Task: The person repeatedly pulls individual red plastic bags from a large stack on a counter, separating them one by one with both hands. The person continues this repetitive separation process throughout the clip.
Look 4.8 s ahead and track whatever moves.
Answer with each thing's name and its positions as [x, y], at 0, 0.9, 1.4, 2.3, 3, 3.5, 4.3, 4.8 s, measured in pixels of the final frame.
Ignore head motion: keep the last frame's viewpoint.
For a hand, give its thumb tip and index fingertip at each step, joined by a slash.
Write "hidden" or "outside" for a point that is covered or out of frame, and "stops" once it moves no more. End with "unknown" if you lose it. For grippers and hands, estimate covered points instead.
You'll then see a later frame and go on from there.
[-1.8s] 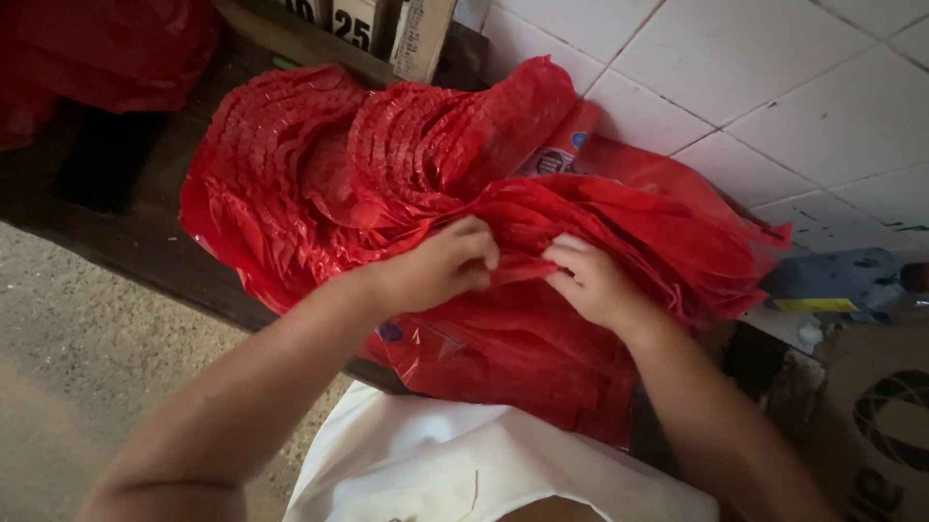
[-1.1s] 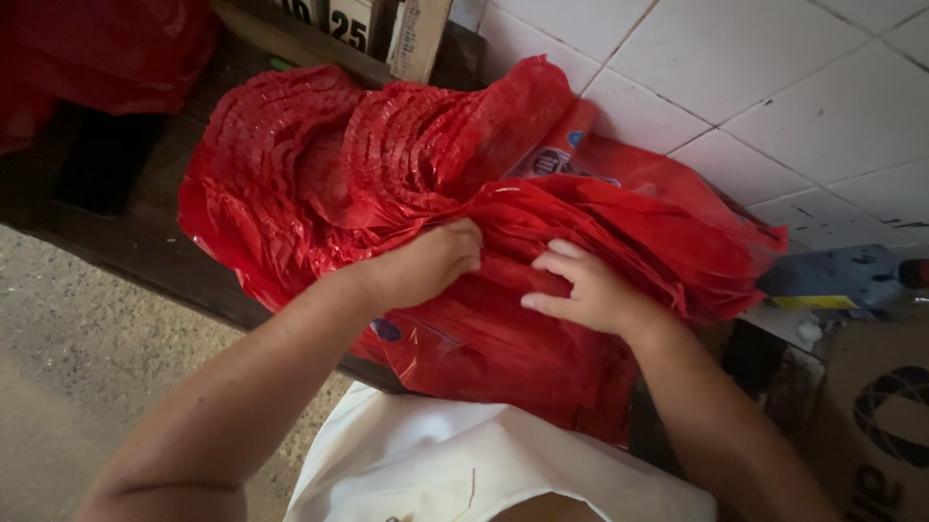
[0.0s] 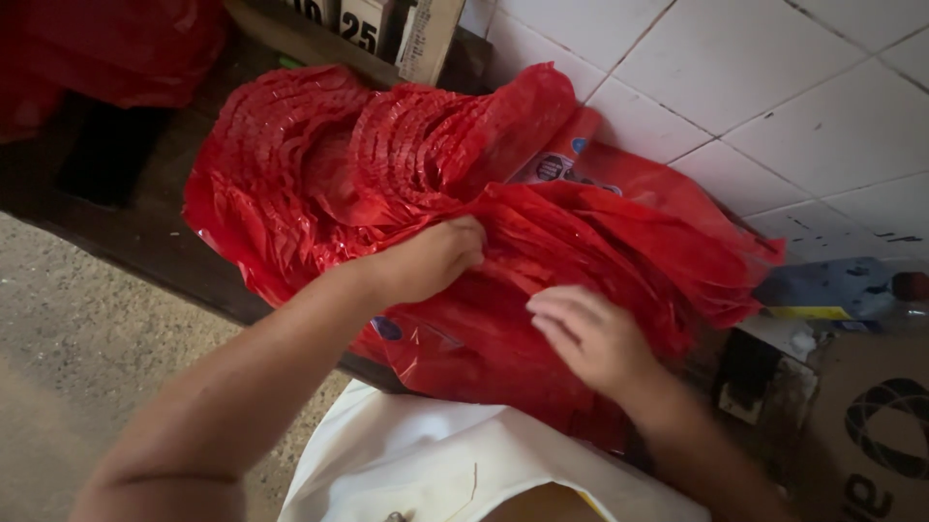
left hand: [484, 258]/[485, 263] [491, 247]/[486, 246] [486, 253]/[487, 246] [483, 306]/[488, 259] [491, 261]/[488, 254] [483, 256]/[485, 245] [449, 295]/[468, 254] [461, 310]/[464, 272]
right hand: [535, 318]/[529, 306] [533, 293]/[528, 288] [516, 311]/[516, 305] [534, 278]/[532, 270] [532, 291]/[530, 284] [512, 348]/[509, 321] [523, 311]/[534, 274] [544, 297]/[539, 291]

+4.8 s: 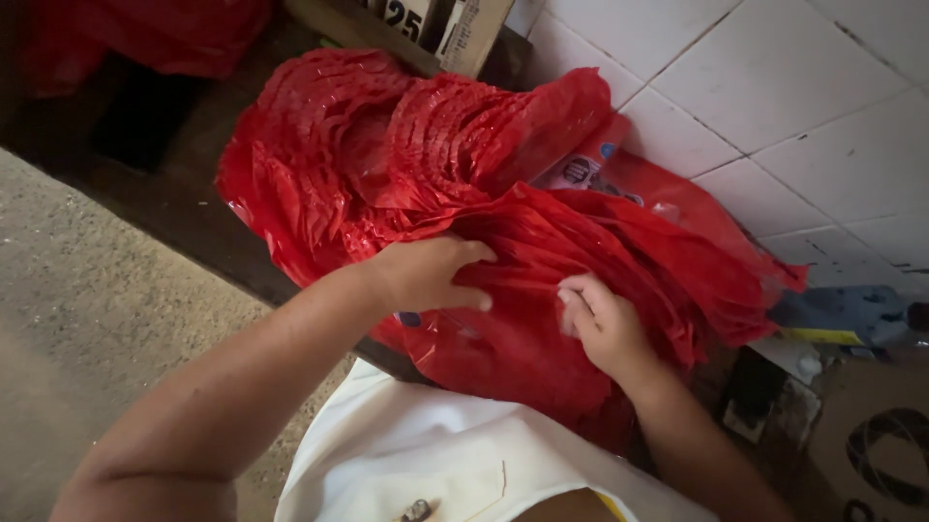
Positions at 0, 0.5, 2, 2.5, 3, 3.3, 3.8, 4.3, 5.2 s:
stack of red plastic bags: [520, 257] [517, 257] [517, 259] [516, 258] [514, 256] [512, 259] [511, 264] [509, 264] [505, 270]
left hand: [486, 301]/[490, 265] [483, 268]/[488, 259] [492, 256]/[489, 260] [489, 260]/[490, 267] [490, 294]/[489, 270] [488, 264]/[486, 260] [488, 260]/[484, 263] [489, 271]/[487, 265] [483, 278]/[481, 274]
right hand: [564, 296]/[559, 290] [548, 307]/[546, 300] [540, 325]/[541, 317] [555, 300]/[554, 296] [559, 282]/[561, 281] [543, 342]/[541, 319] [536, 351]/[529, 329] [557, 309]/[552, 301] [517, 356]/[526, 311]

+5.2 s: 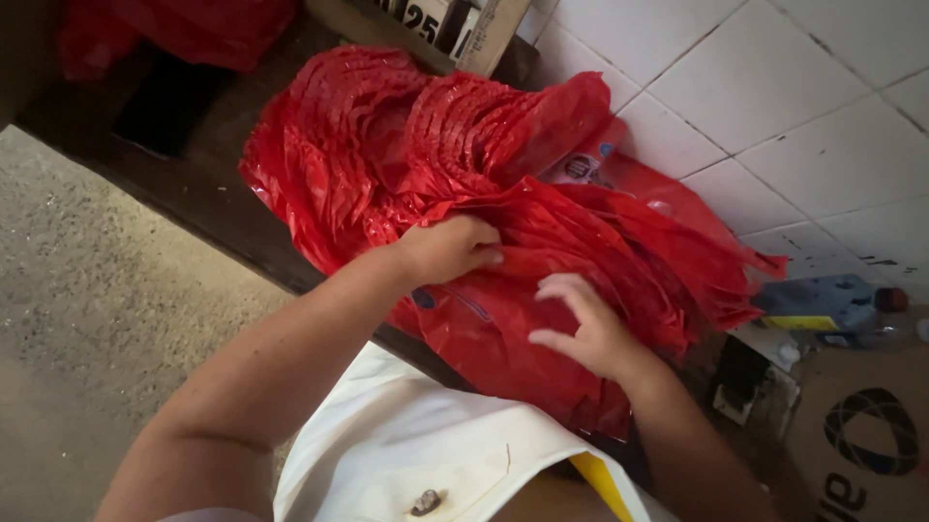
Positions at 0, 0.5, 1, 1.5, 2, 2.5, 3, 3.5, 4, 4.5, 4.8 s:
stack of red plastic bags: [521, 252] [519, 245] [519, 236] [520, 235] [521, 233] [522, 234] [526, 234] [525, 233] [519, 221] stops
left hand: [502, 258]/[498, 256] [503, 263]/[498, 253] [518, 226]/[509, 231] [513, 237]/[503, 235] [511, 242]/[503, 236] [513, 240]/[500, 237] [515, 276]/[513, 243] [522, 253]/[509, 243] [516, 213]/[515, 209] [555, 227]/[513, 216] [542, 269]/[513, 221]
right hand: [531, 334]/[539, 292] [553, 294]/[565, 270] [554, 293]/[546, 290] [544, 309]/[544, 304] [535, 317]/[536, 299] [535, 316]/[541, 297] [568, 270]/[560, 267] [564, 273]/[564, 268] [571, 313]/[572, 294] [568, 318]/[586, 297] [603, 294]/[613, 298]

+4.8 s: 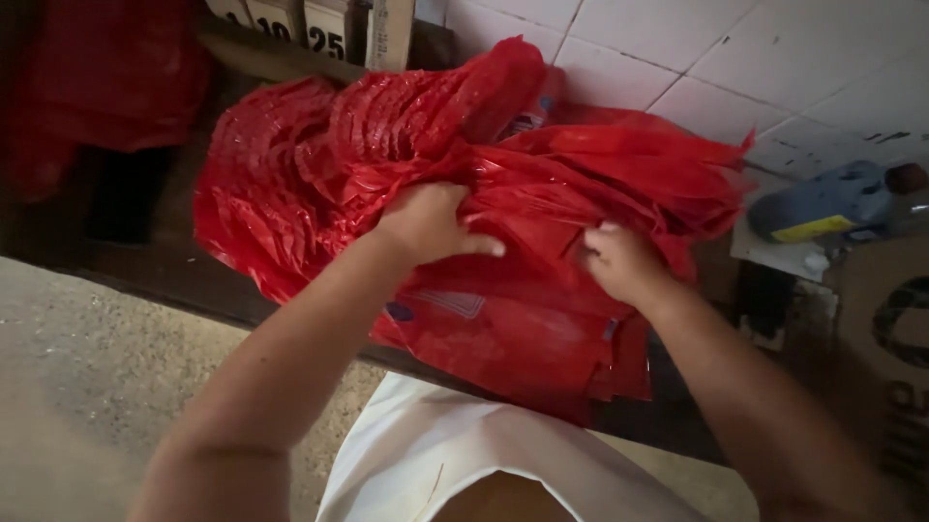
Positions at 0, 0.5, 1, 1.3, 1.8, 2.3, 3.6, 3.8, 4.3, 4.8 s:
left hand: [498, 256]/[464, 215] [499, 260]/[473, 207] [500, 262]/[471, 212] [488, 235]/[467, 209] [493, 251]/[472, 215] [491, 242]/[471, 210] [491, 277]/[473, 197] [487, 242]/[474, 197] stops
right hand: [587, 258]/[598, 259] [559, 234]/[583, 255] [564, 235]/[563, 228] [551, 264]/[550, 258] [554, 256]/[551, 251] [552, 250]/[549, 243] [565, 240]/[574, 247] [549, 290]/[547, 265] [547, 292]/[547, 261] [542, 284]/[556, 241]

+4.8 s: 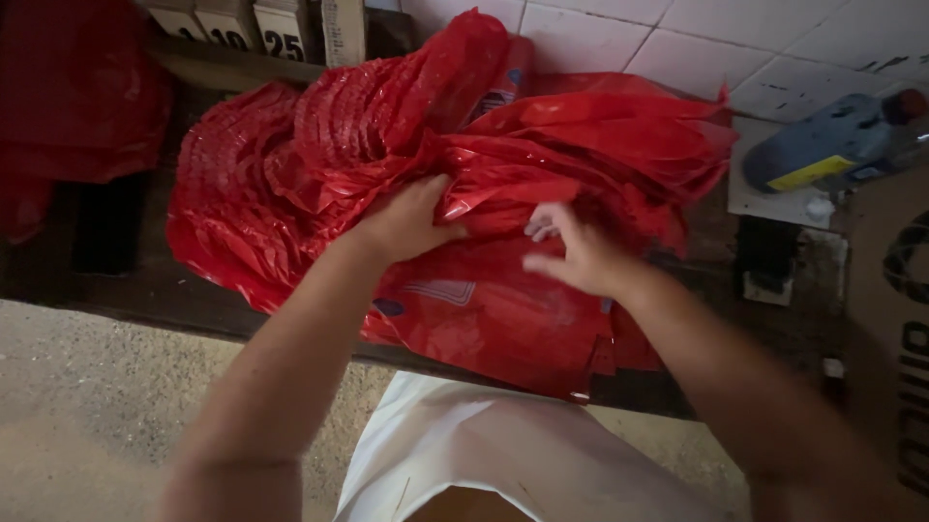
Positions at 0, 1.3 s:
left hand: [468, 234]/[448, 191] [464, 204]/[447, 195]
right hand: [527, 267]/[537, 221] [537, 206]/[534, 204]

